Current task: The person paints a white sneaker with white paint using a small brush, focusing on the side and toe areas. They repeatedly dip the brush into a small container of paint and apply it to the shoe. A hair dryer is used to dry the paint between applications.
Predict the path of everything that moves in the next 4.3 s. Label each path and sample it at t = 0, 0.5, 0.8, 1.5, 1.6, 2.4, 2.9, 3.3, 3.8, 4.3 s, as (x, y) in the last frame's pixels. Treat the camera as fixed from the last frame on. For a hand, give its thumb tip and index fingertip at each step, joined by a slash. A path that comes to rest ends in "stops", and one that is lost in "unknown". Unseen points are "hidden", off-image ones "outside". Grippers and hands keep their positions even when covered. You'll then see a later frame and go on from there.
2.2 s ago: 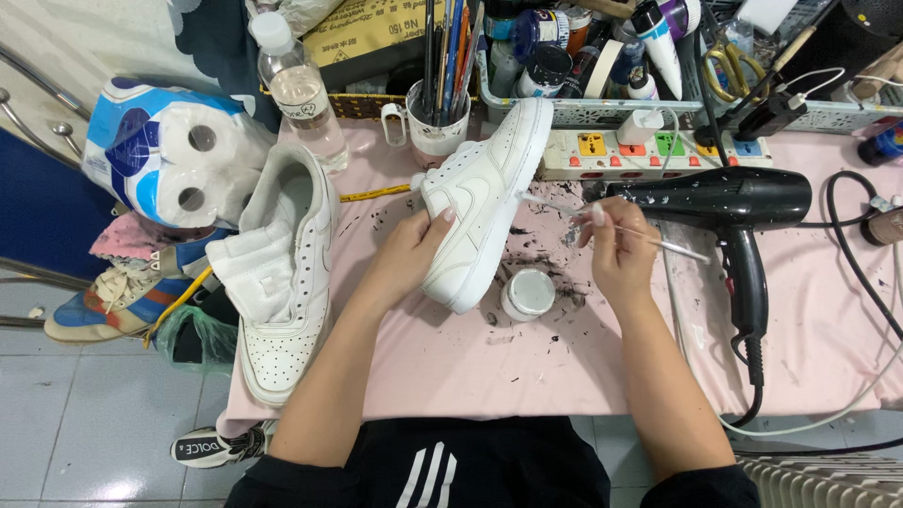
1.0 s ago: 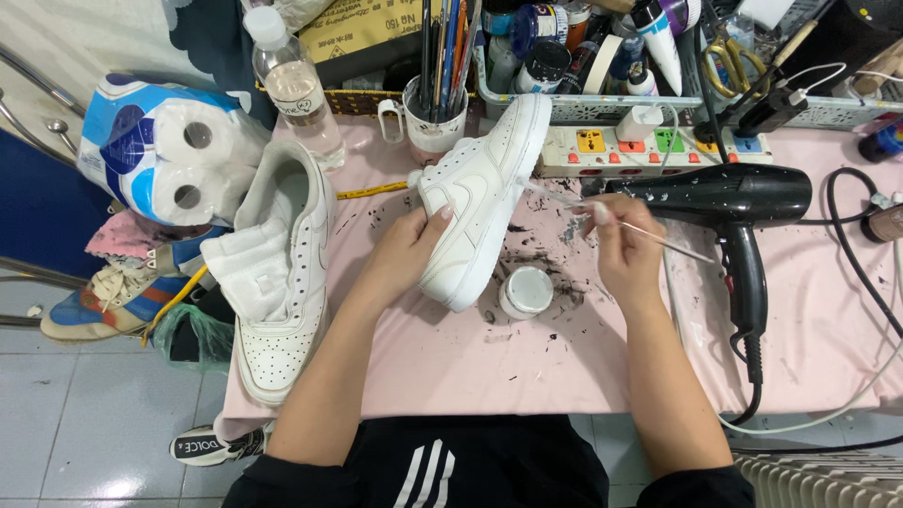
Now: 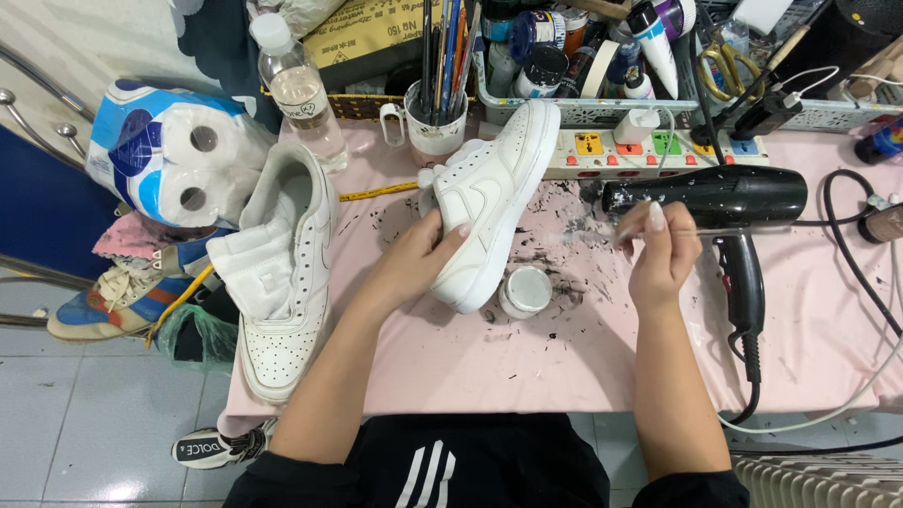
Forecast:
thin paintbrush: (677, 233) (572, 266) (579, 261) (613, 232) (615, 230) (624, 232) (624, 226) (627, 231) (611, 235) (618, 232)
small jar of white paint: (526, 292) (526, 292) (530, 288) (549, 270) stops
right hand: (652, 214)/(640, 232) (551, 264)/(559, 265) (559, 252)/(569, 261) (603, 218)/(596, 222) (600, 215)/(593, 222) (608, 213)/(600, 222) (610, 209)/(604, 217) (610, 210)/(602, 219) (595, 219)/(586, 223) (602, 217)/(591, 227)

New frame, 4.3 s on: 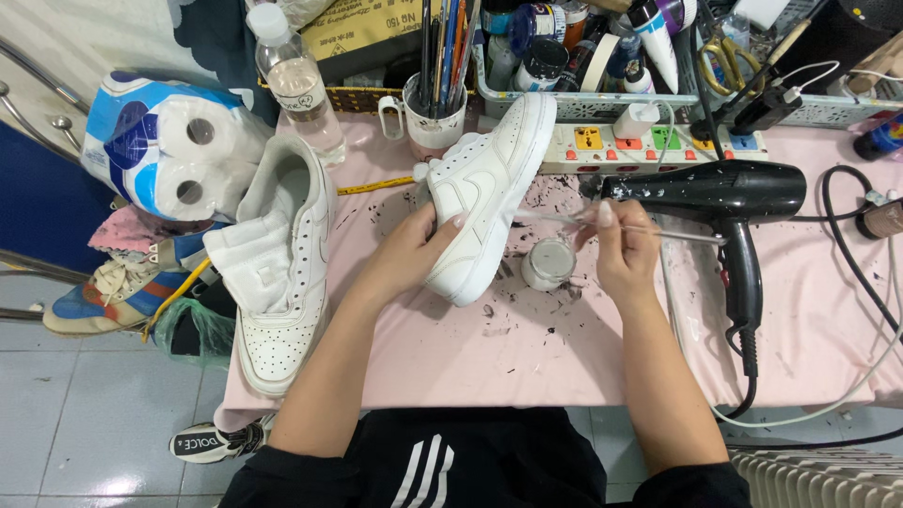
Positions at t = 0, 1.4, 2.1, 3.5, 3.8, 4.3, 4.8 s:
thin paintbrush: (618, 227) (614, 231) (615, 232) (592, 253) (607, 238) (601, 258) (628, 218)
right hand: (603, 212)/(591, 222) (595, 213)/(589, 231) (598, 216)/(591, 233) (576, 228)/(575, 236) (600, 221)/(590, 239) (587, 229)/(585, 240) (621, 200)/(608, 215)

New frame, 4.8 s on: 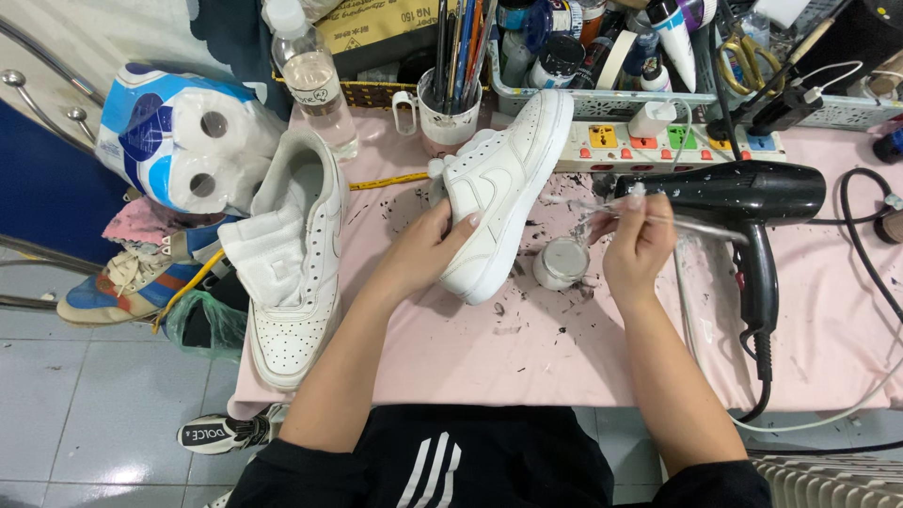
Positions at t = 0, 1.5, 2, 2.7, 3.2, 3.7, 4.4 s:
thin paintbrush: (643, 217) (590, 249) (646, 177) (632, 196) (628, 171) (656, 138) (667, 142)
right hand: (636, 198)/(622, 214) (585, 232)/(580, 252) (630, 156)/(621, 173) (615, 181)/(605, 198) (607, 152)/(609, 165) (646, 116)/(638, 127) (644, 115)/(634, 134)

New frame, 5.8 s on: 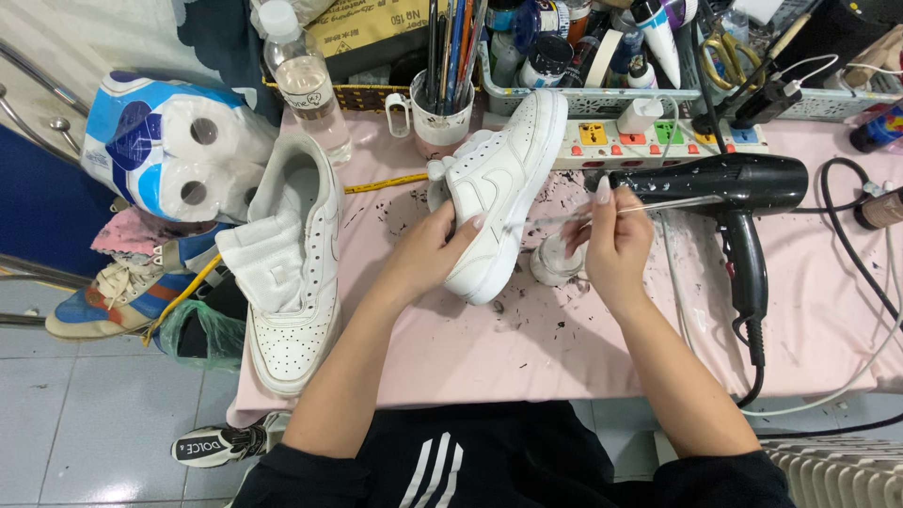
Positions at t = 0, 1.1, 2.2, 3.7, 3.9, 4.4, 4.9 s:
thin paintbrush: (612, 213) (614, 234) (621, 230) (610, 230) (628, 227) (607, 239) (624, 235)
right hand: (602, 191)/(590, 217) (592, 221)/(600, 231) (611, 216)/(601, 231) (603, 218)/(592, 232) (619, 212)/(605, 227) (601, 225)/(595, 240) (609, 220)/(602, 241)

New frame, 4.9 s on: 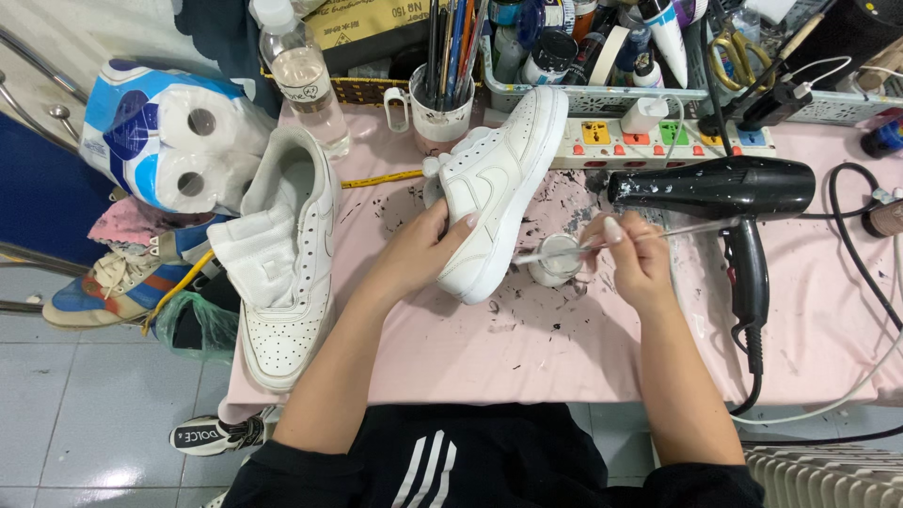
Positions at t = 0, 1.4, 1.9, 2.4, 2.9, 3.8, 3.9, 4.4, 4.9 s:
thin paintbrush: (625, 240) (660, 201) (666, 203) (605, 241) (597, 303) (583, 301) (610, 267) (577, 322) (579, 340)
left hand: (473, 221)/(471, 202) (469, 215)/(466, 182) (469, 224)/(468, 190) stops
right hand: (610, 224)/(602, 245) (679, 178)/(660, 194) (686, 183)/(665, 196) (595, 233)/(586, 247) (567, 272)/(571, 276) (559, 284)/(554, 294) (583, 242)/(569, 260) (568, 305)/(570, 315) (550, 302)/(553, 304)

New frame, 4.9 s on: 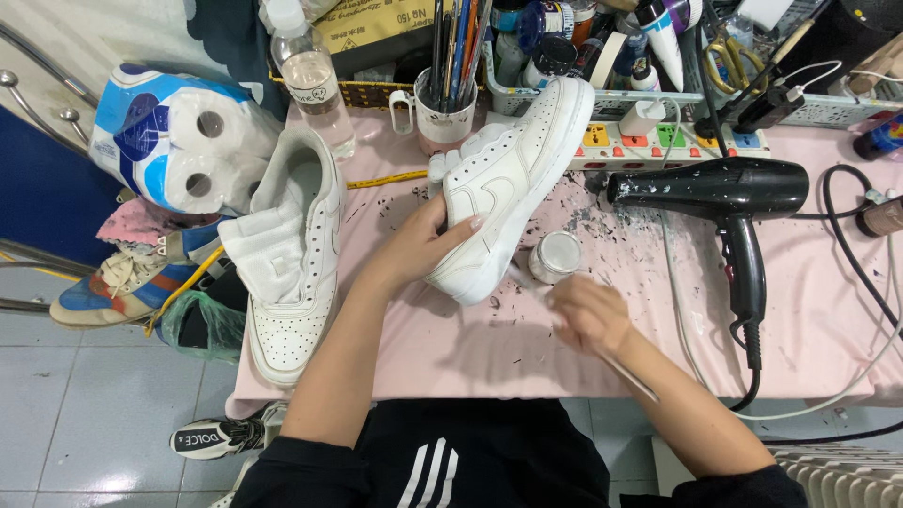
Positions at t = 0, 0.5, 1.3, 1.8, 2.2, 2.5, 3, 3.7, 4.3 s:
white sneaker: (508, 189) (515, 190) (510, 190) (516, 191) (520, 193) (518, 196) (519, 194) (511, 188) (529, 194)
thin paintbrush: (583, 333) (651, 219) (615, 290) (687, 188) (679, 156) (656, 233) (691, 172) (696, 183) (740, 168)
left hand: (477, 224)/(476, 187) (482, 230)/(483, 197) (481, 227)/(479, 192) (483, 231)/(482, 197) (485, 232)/(484, 196) (485, 232)/(484, 192) (484, 231)/(483, 196) (473, 237)/(472, 206) (491, 249)/(478, 223)
right hand: (554, 295)/(557, 298) (634, 195)/(624, 210) (577, 250)/(583, 259) (668, 156)/(656, 161) (658, 125)/(658, 139) (638, 198)/(632, 192) (681, 138)/(663, 152) (684, 156)/(666, 163) (731, 133)/(703, 147)

